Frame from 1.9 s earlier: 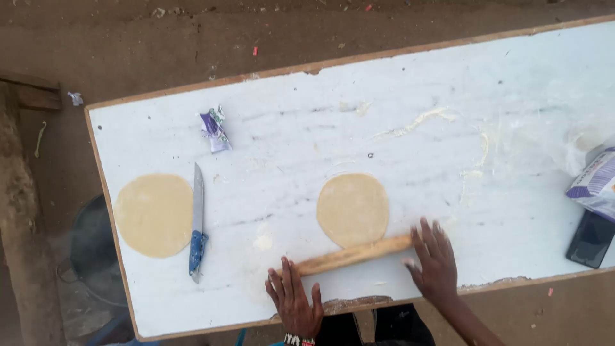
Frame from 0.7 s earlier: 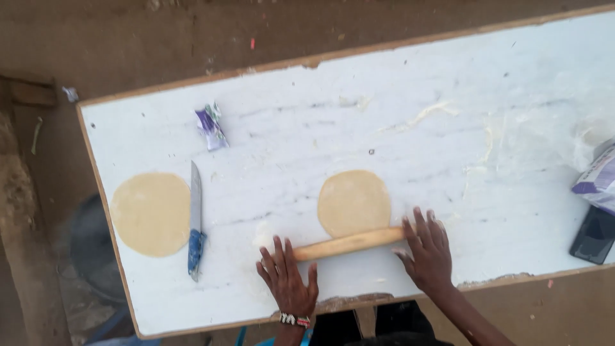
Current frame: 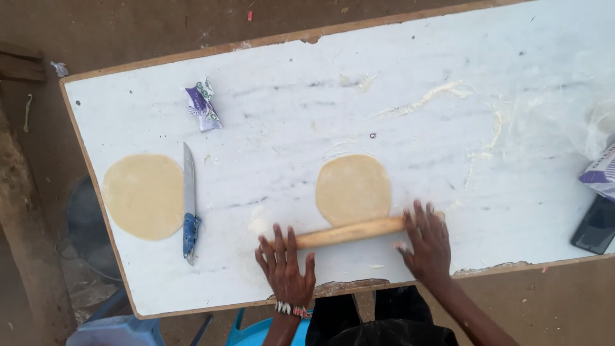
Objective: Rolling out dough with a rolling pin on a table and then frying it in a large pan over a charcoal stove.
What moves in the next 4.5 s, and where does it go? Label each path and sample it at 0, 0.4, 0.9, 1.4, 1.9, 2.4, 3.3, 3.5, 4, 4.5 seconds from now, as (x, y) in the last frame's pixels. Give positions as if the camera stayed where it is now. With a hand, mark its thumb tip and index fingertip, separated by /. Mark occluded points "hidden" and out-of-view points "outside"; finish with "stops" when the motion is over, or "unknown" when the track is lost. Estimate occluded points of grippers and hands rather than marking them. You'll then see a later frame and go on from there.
wooden rolling pin: (352, 232) (340, 175) (336, 170) (353, 208) (365, 241) (269, 209) (297, 219) (333, 230) (346, 189) (360, 199)
round flat dough: (354, 192) (354, 192) (354, 192) (354, 192) (354, 192) (356, 197) (363, 204) (362, 199) stops
left hand: (313, 252)/(292, 228) (291, 130)/(260, 105) (259, 138)/(225, 126) (309, 225)/(286, 202) (320, 257)/(309, 245) (241, 257)/(219, 261) (266, 263)/(244, 261) (297, 259)/(276, 249) (303, 170)/(265, 156) (319, 199)/(291, 178)
right hand: (393, 245)/(401, 211) (390, 136)/(414, 106) (362, 116)/(387, 73) (399, 190)/(402, 156) (411, 253)/(421, 227) (369, 189)/(389, 172) (333, 258)/(338, 229) (378, 233)/(414, 208) (385, 121)/(415, 79) (398, 169)/(418, 126)

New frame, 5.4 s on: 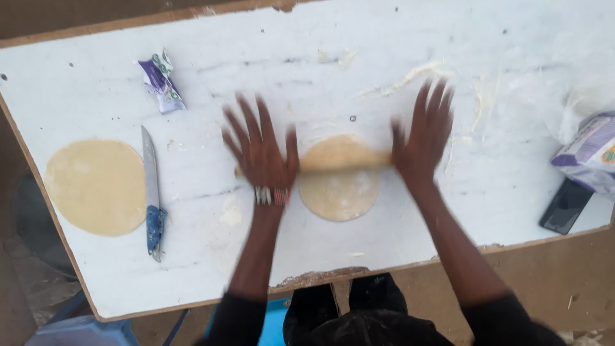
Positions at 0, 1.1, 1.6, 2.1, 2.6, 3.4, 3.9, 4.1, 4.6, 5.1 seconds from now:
wooden rolling pin: (336, 162) (326, 171) (351, 197) (347, 223) (348, 198) (357, 209) (350, 201) (349, 201) (341, 214) (334, 155)
left hand: (294, 127)/(259, 97) (268, 162)/(228, 149) (302, 206)/(281, 181) (294, 242)/(278, 213) (296, 197)/(268, 170) (334, 249)/(305, 233) (335, 241)/(298, 229) (333, 240)/(296, 227) (300, 242)/(273, 221) (280, 134)/(246, 110)
right hand: (390, 120)/(425, 84) (354, 116)/(371, 61) (392, 181)/(413, 136) (384, 239)/(414, 205) (385, 186)/(405, 150) (403, 192)/(393, 150) (386, 172)/(377, 130) (388, 169)/(381, 123) (394, 221)/(402, 186) (383, 109)/(404, 78)

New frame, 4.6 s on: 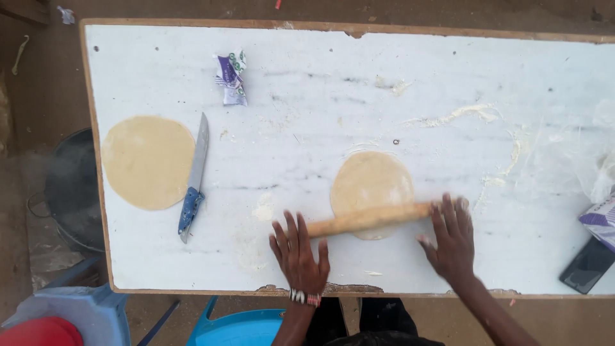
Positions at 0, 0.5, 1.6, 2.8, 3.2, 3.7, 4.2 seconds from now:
wooden rolling pin: (371, 218) (376, 161) (300, 182) (308, 179) (370, 220) (371, 221) (370, 184)
left hand: (324, 239)/(301, 215) (329, 132)/(302, 104) (320, 225)/(307, 211) (307, 203)/(293, 186) (338, 233)/(325, 208) (330, 236)/(306, 211) (325, 161)/(286, 141)
right hand: (417, 236)/(430, 204) (427, 128)/(453, 102) (383, 186)/(386, 184) (339, 227)/(369, 187) (391, 229)/(416, 185) (400, 230)/(428, 189) (407, 147)/(438, 105)

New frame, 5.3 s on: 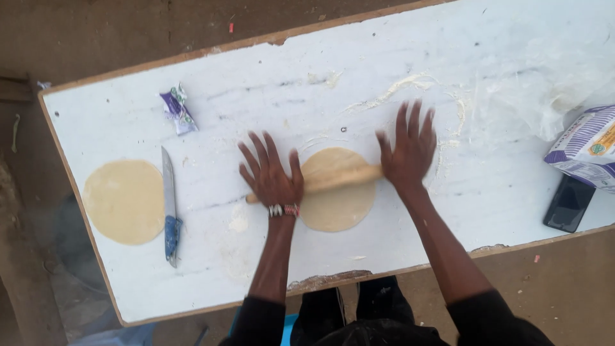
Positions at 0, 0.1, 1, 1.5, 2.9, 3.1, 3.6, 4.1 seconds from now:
wooden rolling pin: (336, 179) (337, 179) (358, 211) (325, 201) (334, 210) (339, 205) (331, 218) (332, 190)
left hand: (295, 152)/(266, 133) (290, 154)/(258, 135) (338, 250)/(310, 238) (291, 224)/(254, 228) (294, 230)/(275, 202) (300, 206)/(282, 177) (288, 221)/(271, 192) (280, 198)/(244, 189)
right hand: (377, 134)/(402, 104) (374, 130)/(403, 98) (387, 191)/(379, 153) (332, 163)/(321, 118) (371, 210)/(385, 174) (378, 206)/(405, 175) (365, 235)/(388, 204) (360, 177)/(357, 131)

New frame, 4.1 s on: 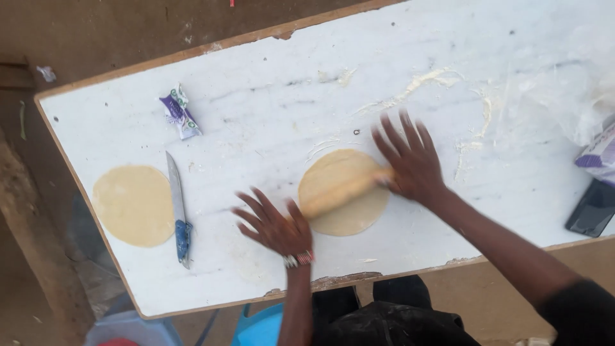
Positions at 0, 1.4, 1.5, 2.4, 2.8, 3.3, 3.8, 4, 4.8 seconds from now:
wooden rolling pin: (343, 193) (332, 204) (355, 219) (279, 198) (274, 206) (253, 205) stops
round flat dough: (343, 192) (343, 192) (343, 192) (343, 192) (343, 192) (343, 192) (341, 182) (341, 187) (267, 254)
left hand: (289, 201)/(251, 190) (304, 225)/(272, 221) (343, 247)/(317, 238) (275, 248)/(261, 243) (268, 266)/(241, 258) (239, 340)/(217, 343) (221, 337)/(202, 339) (207, 304)/(187, 304) (215, 254)/(254, 226)
right hand: (373, 181)/(373, 132) (355, 177)/(338, 129) (403, 202)/(390, 167) (482, 289)/(521, 275) (503, 302)/(533, 303) (372, 179)/(384, 172) (369, 162)/(375, 151) (370, 158)/(375, 155) (309, 244)/(301, 246)

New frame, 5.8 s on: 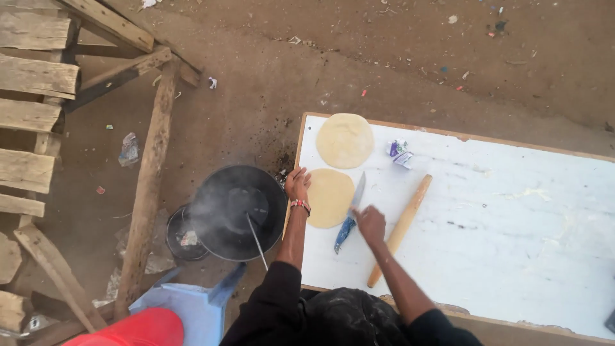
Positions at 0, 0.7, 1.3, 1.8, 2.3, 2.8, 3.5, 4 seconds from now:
round flat dough: (329, 198) (329, 198) (326, 194) (295, 184) (330, 186) (328, 206) stops
blue-handled knife: (352, 213) (373, 191) (373, 191) (312, 196) (376, 210) (365, 219) (326, 201) (319, 219)
left hand: (304, 175)/(299, 166) (305, 187)/(294, 179) (303, 187)/(298, 180) (273, 166)/(293, 166) (307, 187)/(316, 180) (308, 225)/(299, 217) (317, 193)/(331, 180) (324, 199)/(333, 183)
right hand: (352, 208)/(363, 215) (356, 206)/(360, 210) (346, 203)/(358, 206) (298, 196)/(311, 195) (344, 212)/(353, 219) (351, 228)/(355, 240) (317, 220)/(326, 203) (305, 246)/(318, 226)

